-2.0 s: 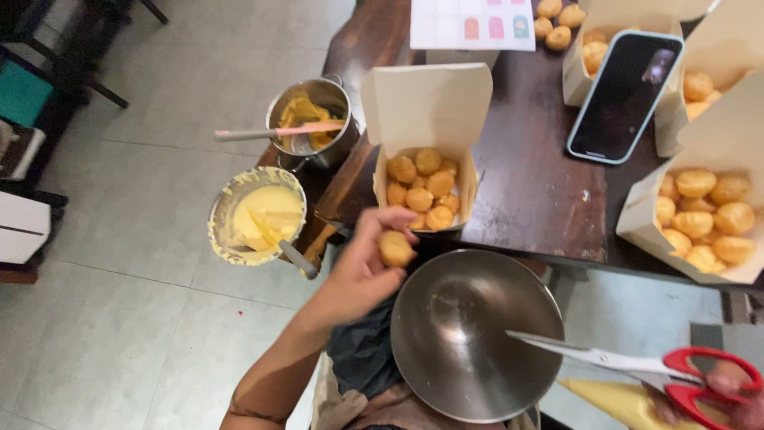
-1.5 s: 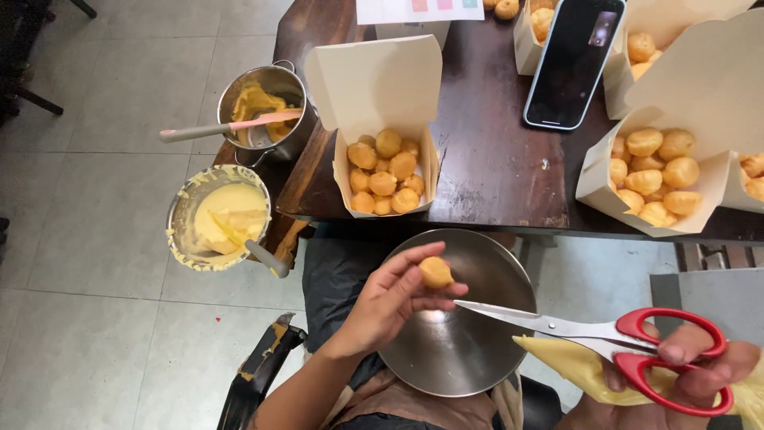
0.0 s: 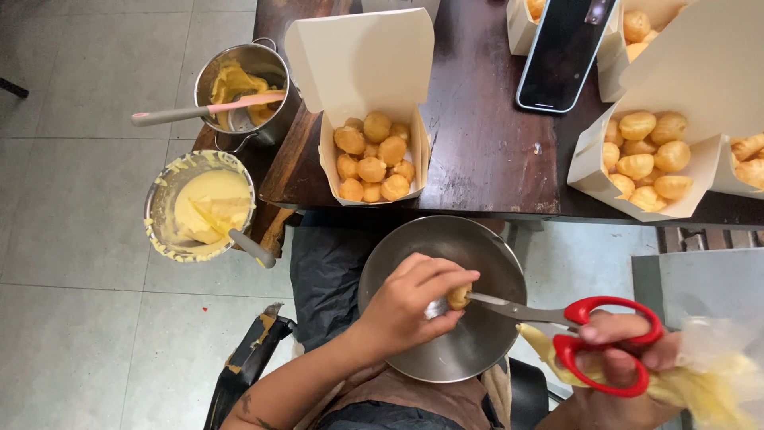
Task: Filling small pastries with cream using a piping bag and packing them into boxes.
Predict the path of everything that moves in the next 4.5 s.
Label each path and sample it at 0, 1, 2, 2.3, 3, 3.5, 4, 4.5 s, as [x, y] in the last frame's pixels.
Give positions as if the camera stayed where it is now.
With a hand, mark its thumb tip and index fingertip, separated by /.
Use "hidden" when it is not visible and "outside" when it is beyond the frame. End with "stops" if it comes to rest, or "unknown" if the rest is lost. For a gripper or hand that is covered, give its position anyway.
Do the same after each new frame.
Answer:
small golden cream puff: [458, 295] [452, 301] [495, 346] [513, 295] [514, 179] [507, 292] stops
red-handled scissors: [559, 322] [562, 328] [535, 316] [553, 276] [464, 147] stops
piping bag of yellow cream: [639, 373] [648, 370] [624, 349] [616, 339] [670, 349] [679, 327] [662, 319] [657, 320]
left hand: [454, 314]/[475, 276] [435, 295]/[477, 285] [495, 368]/[520, 344] [516, 301]/[532, 288] [528, 194]/[519, 156] [498, 307]/[515, 275] [498, 313]/[515, 282] [498, 311]/[515, 282]
right hand: [622, 358]/[653, 356] [651, 363]/[670, 353] [589, 340]/[596, 323] [650, 303]/[633, 300] [754, 338]/[714, 342] outside/[717, 335] [757, 323]/[663, 337] [745, 320]/[658, 339]

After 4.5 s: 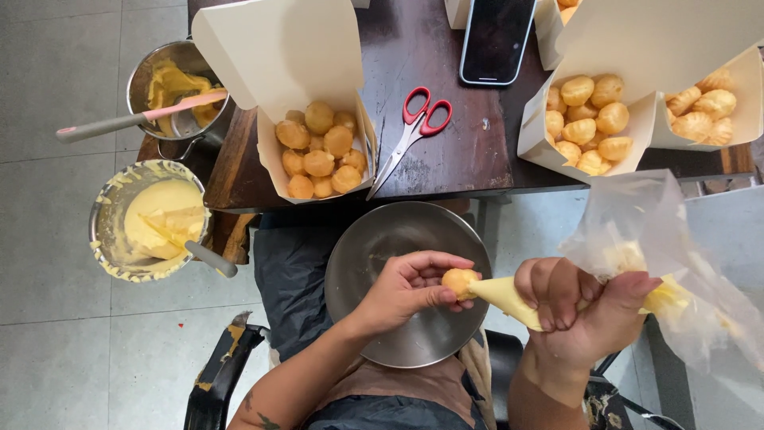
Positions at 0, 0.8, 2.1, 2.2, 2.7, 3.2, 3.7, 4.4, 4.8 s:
small golden cream puff: [461, 283] [392, 260] hidden hidden hidden hidden hidden hidden hidden
piping bag of yellow cream: [591, 293] [582, 283] [380, 102] [372, 104] [257, 81] stops
white cardboard pastry box: [316, 143] [316, 143] [316, 143] [319, 133] [323, 135] [329, 139] [326, 137] [332, 143] [333, 141]
left hand: [453, 298]/[469, 267] [400, 289]/[398, 242] [227, 75]/[223, 36] [230, 69]/[225, 30] [243, 37]/[256, 35] [288, 127]/[274, 109] [265, 22]/[270, 52] [292, 147]/[276, 125] [286, 176]/[273, 150]
right hand: [658, 287]/[591, 311] [688, 268]/[617, 270] [396, 80]/[425, 78] [401, 72]/[423, 72] outside/[365, 30] [359, 115]/[365, 82] [351, 11]/[369, 42] [358, 135]/[365, 94] [364, 174]/[368, 130]

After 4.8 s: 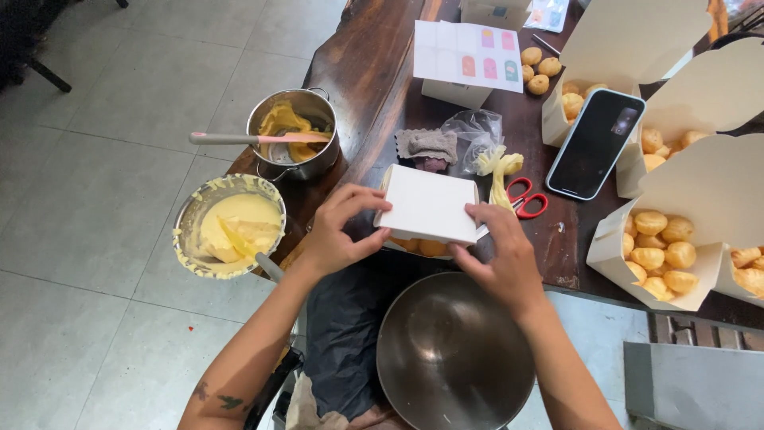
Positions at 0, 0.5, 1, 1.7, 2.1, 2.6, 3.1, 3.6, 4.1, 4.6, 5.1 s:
left hand: [392, 233]/[389, 208] [394, 236]/[393, 223] [392, 232]/[390, 223] [388, 231]/[387, 228] [391, 235]/[393, 231] [391, 235]/[386, 231] [392, 238]/[390, 233] [396, 242]/[389, 232] [414, 240]/[384, 235] [409, 242]/[392, 232] [406, 246]/[392, 233]
right hand: [452, 247]/[469, 213] [449, 246]/[474, 232] [445, 246]/[469, 233] [452, 246]/[469, 242] [460, 247]/[469, 242] [457, 249]/[459, 243] [456, 251]/[458, 254] stops

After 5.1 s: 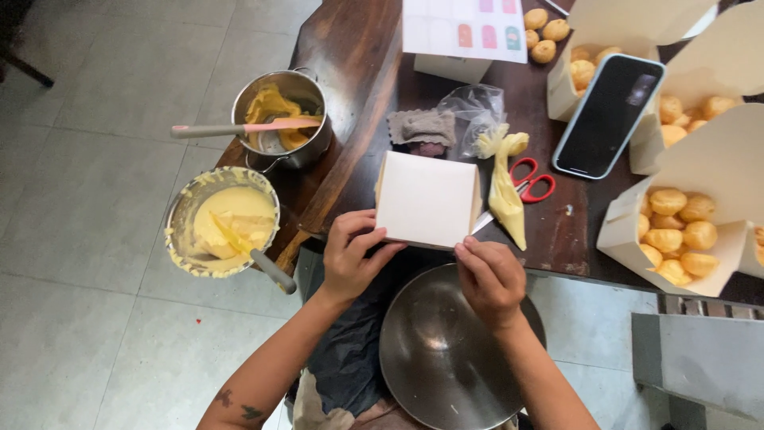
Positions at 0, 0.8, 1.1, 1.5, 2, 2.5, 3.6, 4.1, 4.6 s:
white cardboard pastry box: [427, 201] [443, 202] [435, 202] stops
right hand: [460, 244]/[458, 248] [474, 252]/[479, 247] [461, 248]/[477, 239] [453, 244]/[471, 242] [452, 245]/[470, 241] stops

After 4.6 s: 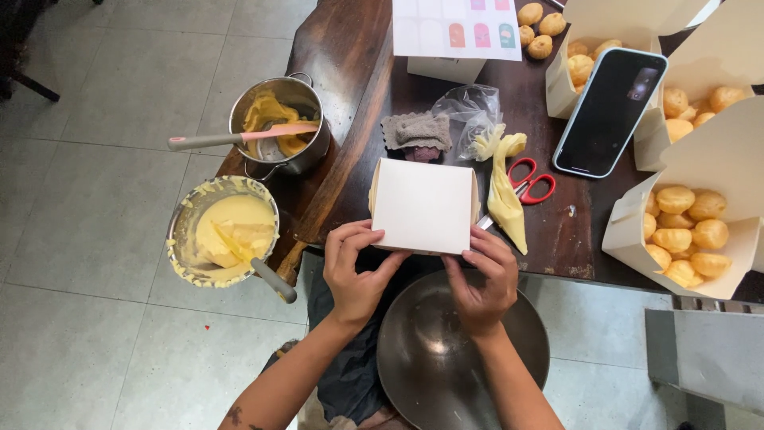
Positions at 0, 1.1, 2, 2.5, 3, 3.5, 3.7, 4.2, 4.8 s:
red-handled scissors: [511, 197] [511, 197] [511, 197] [493, 212] [540, 207] [413, 199] [422, 203] stops
white sheet of colorful stickers: [456, 26] [456, 26] [456, 26] [456, 26] [456, 26] [456, 26] [456, 26] outside [421, 310]
small orange-pink sticker: [457, 35] [457, 35] [457, 35] [457, 35] [457, 35] [457, 35] [457, 35] outside [393, 325]
left hand: [408, 247]/[380, 232] [396, 247]/[394, 238] [399, 245]/[397, 238] [397, 247]/[396, 237] [395, 246]/[393, 236] [393, 257]/[390, 238] [334, 121]/[324, 139] outside [347, 280]/[347, 261]
right hand: [444, 247]/[467, 252] [445, 254]/[452, 253] [486, 243]/[480, 235] [486, 270]/[471, 263] [604, 270]/[619, 277] [467, 250]/[466, 237] [490, 277]/[488, 267] [556, 309]/[569, 295] [489, 336]/[475, 307]

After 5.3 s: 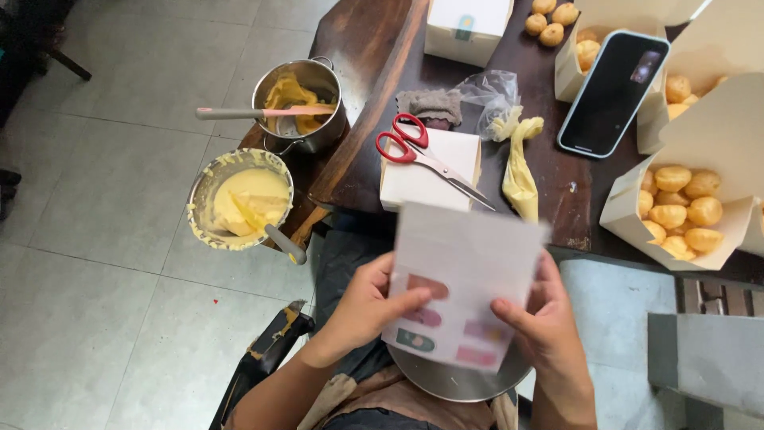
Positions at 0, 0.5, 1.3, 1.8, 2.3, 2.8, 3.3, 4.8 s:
white sheet of colorful stickers: [463, 287] [485, 295] [491, 291] [481, 299] [467, 273] [682, 138] [513, 72] [513, 72]
small orange-pink sticker: [427, 287] [444, 281] [456, 299] [444, 294] [397, 261] [368, 247] [384, 242] [431, 227]
left hand: [424, 299]/[431, 266] [461, 318]/[449, 277] [454, 311]/[456, 290] [439, 304]/[442, 296] [380, 261]/[384, 257] [344, 253]/[352, 247] [363, 252]/[372, 243] [421, 242]/[421, 244]
right hand: [494, 310]/[514, 242] [488, 323]/[499, 283] [471, 311]/[477, 292] [462, 318]/[471, 294] [458, 306]/[464, 286] [694, 177]/[727, 149] [445, 207]/[446, 191] [443, 213]/[442, 210]

